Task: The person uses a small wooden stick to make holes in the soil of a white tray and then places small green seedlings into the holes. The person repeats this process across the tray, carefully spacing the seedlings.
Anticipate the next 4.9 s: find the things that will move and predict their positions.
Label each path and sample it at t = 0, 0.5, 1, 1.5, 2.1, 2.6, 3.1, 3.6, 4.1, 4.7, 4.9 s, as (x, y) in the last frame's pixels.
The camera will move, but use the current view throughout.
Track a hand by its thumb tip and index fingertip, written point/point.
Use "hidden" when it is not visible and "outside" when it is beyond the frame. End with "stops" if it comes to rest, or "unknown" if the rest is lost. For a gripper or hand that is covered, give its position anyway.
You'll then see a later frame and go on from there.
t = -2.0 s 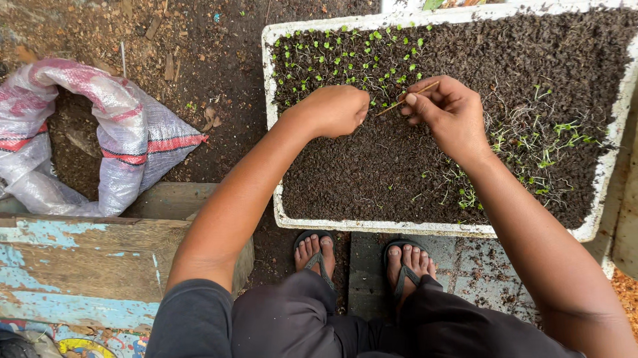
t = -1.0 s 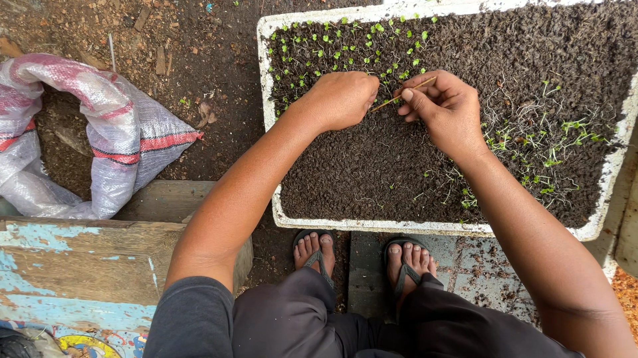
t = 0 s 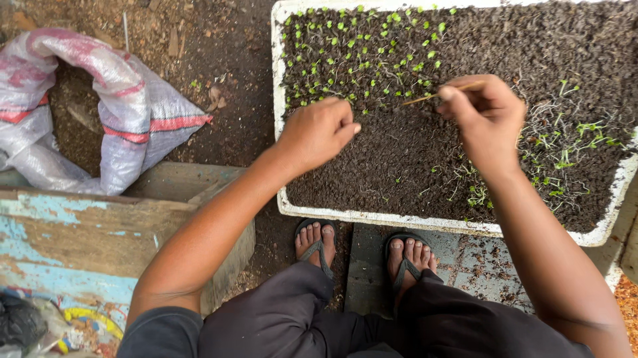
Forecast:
thin wooden stick: (442, 93) (427, 170) (439, 169) (464, 102) (430, 92) (436, 86) (427, 95) (514, 100) (531, 120) (463, 157) (449, 157)
small green seedling: (385, 198) (389, 178) (394, 156) (399, 131) (402, 105) (398, 104) (399, 102) (399, 102) hidden hidden hidden
small green seedling: (436, 169) (436, 169) (436, 169) (436, 169) (436, 169) (436, 169) (436, 169) (436, 169) (430, 165) (422, 160) (413, 160)
left hand: (352, 127)/(346, 135) (380, 204)/(378, 205) (387, 201)/(385, 202) (386, 128)/(391, 127) (396, 95)/(427, 73) (394, 95)/(430, 74) (388, 83)/(406, 68) (415, 160)/(415, 157) (424, 161)/(422, 163) (416, 157)/(419, 151) (413, 167)/(415, 146)
right hand: (442, 92)/(447, 89) (435, 169)/(433, 162) (446, 169)/(446, 161) (472, 100)/(474, 95) (432, 91)/(437, 84) (441, 84)/(444, 80) (431, 96)/(431, 92) (520, 95)/(522, 98) (539, 118)/(543, 118) (432, 158)/(433, 150) (420, 163)/(424, 155)

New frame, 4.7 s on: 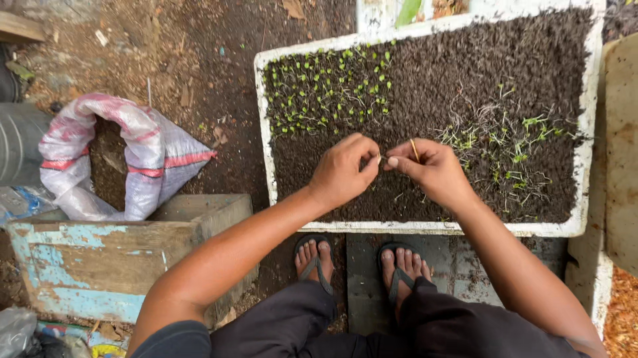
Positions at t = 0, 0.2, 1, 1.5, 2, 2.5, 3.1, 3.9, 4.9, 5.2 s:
thin wooden stick: (414, 151) (406, 154) (446, 93) (401, 95) (405, 96) (398, 100) (403, 100) (450, 126) (421, 96) (422, 94)
small green seedling: (383, 159) (379, 161) (359, 118) (372, 111) (376, 111) (374, 111) (373, 115) hidden hidden hidden
small green seedling: hidden hidden (397, 156) (397, 156) (397, 156) (397, 156) (397, 156) (402, 161) (391, 110) (392, 109)
left hand: (376, 156)/(377, 151) (379, 167)/(379, 149) (354, 118)/(357, 118) (366, 111)/(368, 113) (368, 107)/(369, 112) (367, 109)/(372, 109) (356, 112)/(351, 118) (397, 163)/(397, 160) (387, 105)/(387, 111) (389, 102)/(389, 108)
right hand: (387, 155)/(388, 148) (382, 162)/(385, 154) (440, 94)/(426, 107) (400, 98)/(399, 92) (402, 97)/(401, 90) (393, 101)/(390, 96) (401, 98)/(405, 99) (455, 123)/(452, 120) (422, 95)/(420, 88) (424, 92)/(423, 86)

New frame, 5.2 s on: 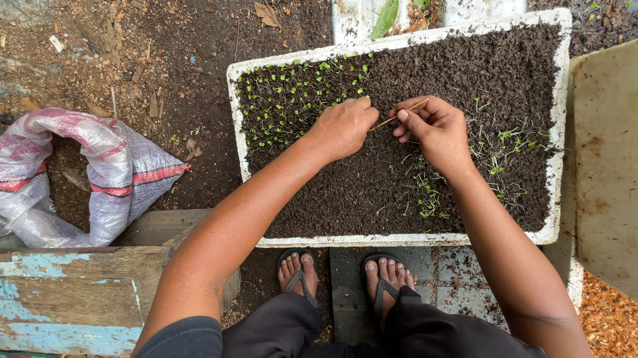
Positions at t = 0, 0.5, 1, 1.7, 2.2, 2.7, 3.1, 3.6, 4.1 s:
thin wooden stick: (399, 114) (392, 120) (418, 116) (442, 136) (333, 122) (258, 140) (257, 142) (257, 143) (246, 151)
small green seedling: (392, 168) (392, 168) (392, 168) (347, 161) (227, 154) (246, 152) (244, 153) (242, 156) (239, 159)
left hand: (366, 121)/(367, 126) (359, 118)/(364, 124) (368, 153)/(374, 155) (344, 153)/(344, 159) (222, 154)/(227, 154) (244, 156)/(242, 155) (244, 153)/(242, 153) (243, 153)/(241, 153) (232, 144)/(232, 146)
right hand: (400, 112)/(399, 106) (390, 122)/(388, 121) (425, 110)/(429, 111) (453, 129)/(454, 129) (335, 122)/(337, 117) (259, 142)/(258, 136) (257, 144)/(256, 139) (258, 143)/(257, 139) (246, 152)/(250, 154)

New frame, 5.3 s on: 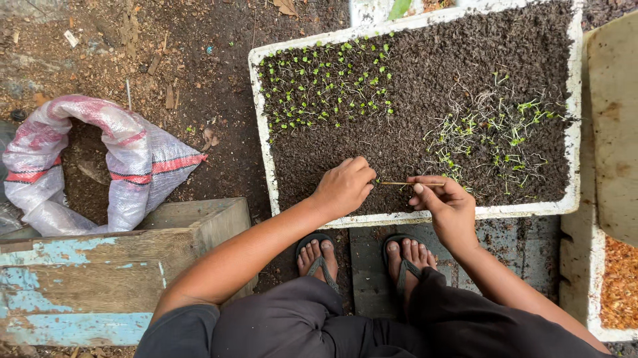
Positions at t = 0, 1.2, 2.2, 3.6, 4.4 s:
thin wooden stick: (412, 183) (356, 120) (295, 125) (494, 140) (514, 146)
small green seedling: (375, 182) (262, 120) (282, 134) hidden hidden
left hand: (370, 183)/(372, 177) (259, 122)/(258, 117) (274, 129)/(277, 136) (384, 196)/(384, 189) (401, 187)/(396, 189)
right hand: (416, 185)/(415, 178) (359, 118)/(361, 111) (294, 124)/(292, 119) (503, 137)/(507, 136) (526, 141)/(526, 139)

